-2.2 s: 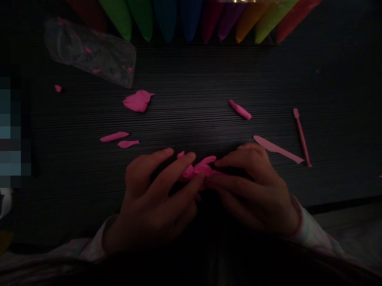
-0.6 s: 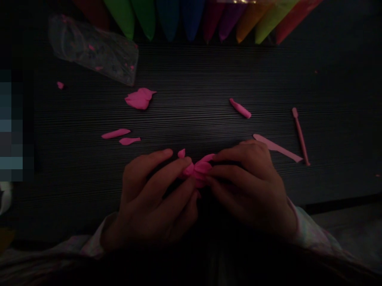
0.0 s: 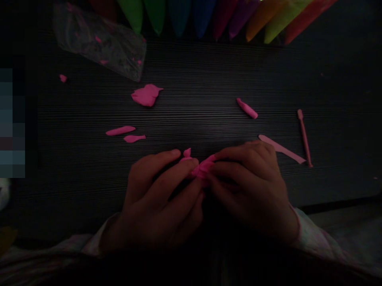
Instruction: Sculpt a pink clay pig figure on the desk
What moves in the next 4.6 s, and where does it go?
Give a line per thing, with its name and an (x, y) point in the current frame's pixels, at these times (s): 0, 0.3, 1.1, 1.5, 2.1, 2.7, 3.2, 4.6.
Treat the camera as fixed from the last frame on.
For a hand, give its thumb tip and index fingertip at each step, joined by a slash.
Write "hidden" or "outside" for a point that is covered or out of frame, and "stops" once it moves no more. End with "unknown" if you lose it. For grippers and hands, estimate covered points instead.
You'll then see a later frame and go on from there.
left hand: (194, 191)/(201, 184) (194, 191)/(201, 184) (197, 190)/(208, 175) (200, 190)/(209, 177) (200, 188)/(209, 177) (199, 186)/(207, 179) (199, 187)/(207, 178) (191, 181)/(199, 170)
right hand: (212, 175)/(212, 171) (213, 175)/(211, 171) (218, 176)/(217, 174) (219, 177)/(217, 175) (218, 179)/(217, 174) (219, 177)/(218, 175) (218, 177)/(217, 175) (226, 179)/(221, 181)

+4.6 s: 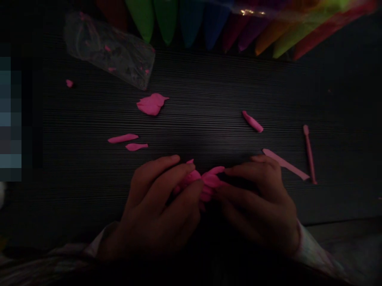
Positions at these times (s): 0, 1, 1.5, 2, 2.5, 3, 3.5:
pink clay pig figure: (207, 183) (205, 184) (207, 184) (207, 183) (212, 181) (215, 184) (214, 188)
pink plastic clay knife: (286, 164) (234, 183) (230, 188) (266, 162) stops
thin pink sculpting spatula: (310, 154) (310, 154) (310, 154) (310, 154) (304, 141) (311, 142) (342, 149)
left hand: (191, 193)/(199, 183) (202, 207)/(211, 201) (205, 209)/(211, 206) (199, 209)/(217, 209) (221, 212)/(227, 200) (229, 232)/(234, 212) (189, 189)/(186, 174)
right hand: (227, 194)/(222, 196) (244, 192)/(242, 191) (233, 198)/(232, 197) (289, 161)/(291, 154) (302, 147)/(303, 150) (304, 146)/(313, 145) (339, 140)/(327, 130)

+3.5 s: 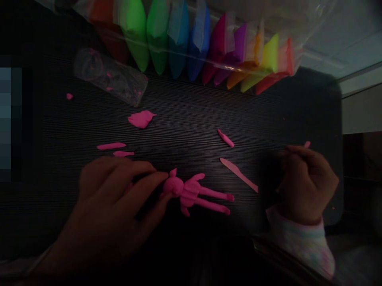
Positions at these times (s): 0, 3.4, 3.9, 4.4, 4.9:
pink clay pig figure: (190, 194) (187, 170) stops
thin pink sculpting spatula: (295, 164) (219, 144) (223, 136) (228, 157) (209, 166)
right hand: (294, 157)/(286, 149) (226, 134)/(221, 145) (251, 128)/(231, 136) (254, 150)/(247, 152) (223, 152)/(216, 163)

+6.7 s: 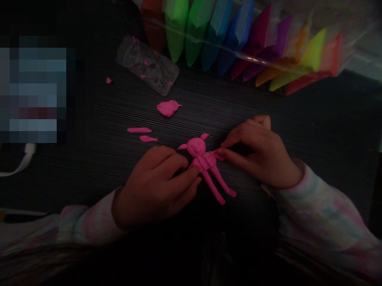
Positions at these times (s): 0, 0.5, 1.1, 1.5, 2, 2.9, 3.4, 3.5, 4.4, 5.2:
thin pink sculpting spatula: (221, 149) (221, 150) (226, 151) (227, 153) (226, 157) (226, 160) (249, 166) (242, 171) (224, 177) (224, 173)
left hand: (194, 180)/(198, 171) (194, 181)/(199, 170) (195, 180)/(198, 171) (196, 180)/(199, 171) (196, 180)/(198, 172) (195, 181)/(199, 172) (193, 183)/(199, 172) (193, 185)/(200, 171) (193, 185)/(198, 172) (193, 185)/(204, 166)
right hand: (218, 153)/(224, 151) (219, 156)/(225, 153) (221, 157)/(227, 156) (222, 158)/(230, 158) (224, 161)/(231, 160) (225, 164)/(231, 162) (258, 173)/(247, 160) (251, 180)/(243, 166) (227, 188)/(227, 184) (228, 182)/(228, 182)

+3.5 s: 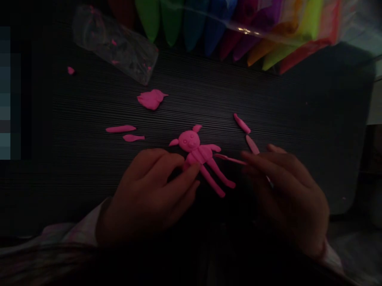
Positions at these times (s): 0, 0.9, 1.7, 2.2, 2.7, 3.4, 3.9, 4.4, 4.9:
thin pink sculpting spatula: (240, 162) (222, 170) (222, 165) (220, 167) (221, 166) (222, 168) (220, 169) (220, 174) (216, 170)
left hand: (190, 182)/(196, 167) (190, 182)/(194, 168) (190, 182)/(199, 161) (191, 181)/(200, 159) (190, 181)/(201, 159) (190, 181)/(201, 159) (193, 181)/(201, 158) (191, 181)/(195, 168) (191, 183)/(194, 170)
right hand: (250, 170)/(241, 157) (226, 180)/(226, 177) (226, 174)/(226, 174) (221, 175)/(221, 177) (225, 175)/(224, 177) (228, 178)/(228, 178) (224, 180)/(226, 179) (225, 182)/(223, 183) (222, 178)/(219, 180)

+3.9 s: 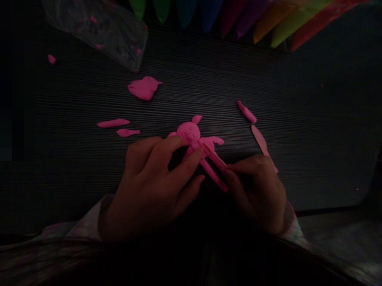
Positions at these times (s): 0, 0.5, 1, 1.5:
left hand: (194, 176)/(202, 152) (192, 176)/(196, 162) stops
right hand: (227, 173)/(229, 173) (229, 176)/(226, 177) (225, 172)/(222, 174) (225, 173)/(221, 175)

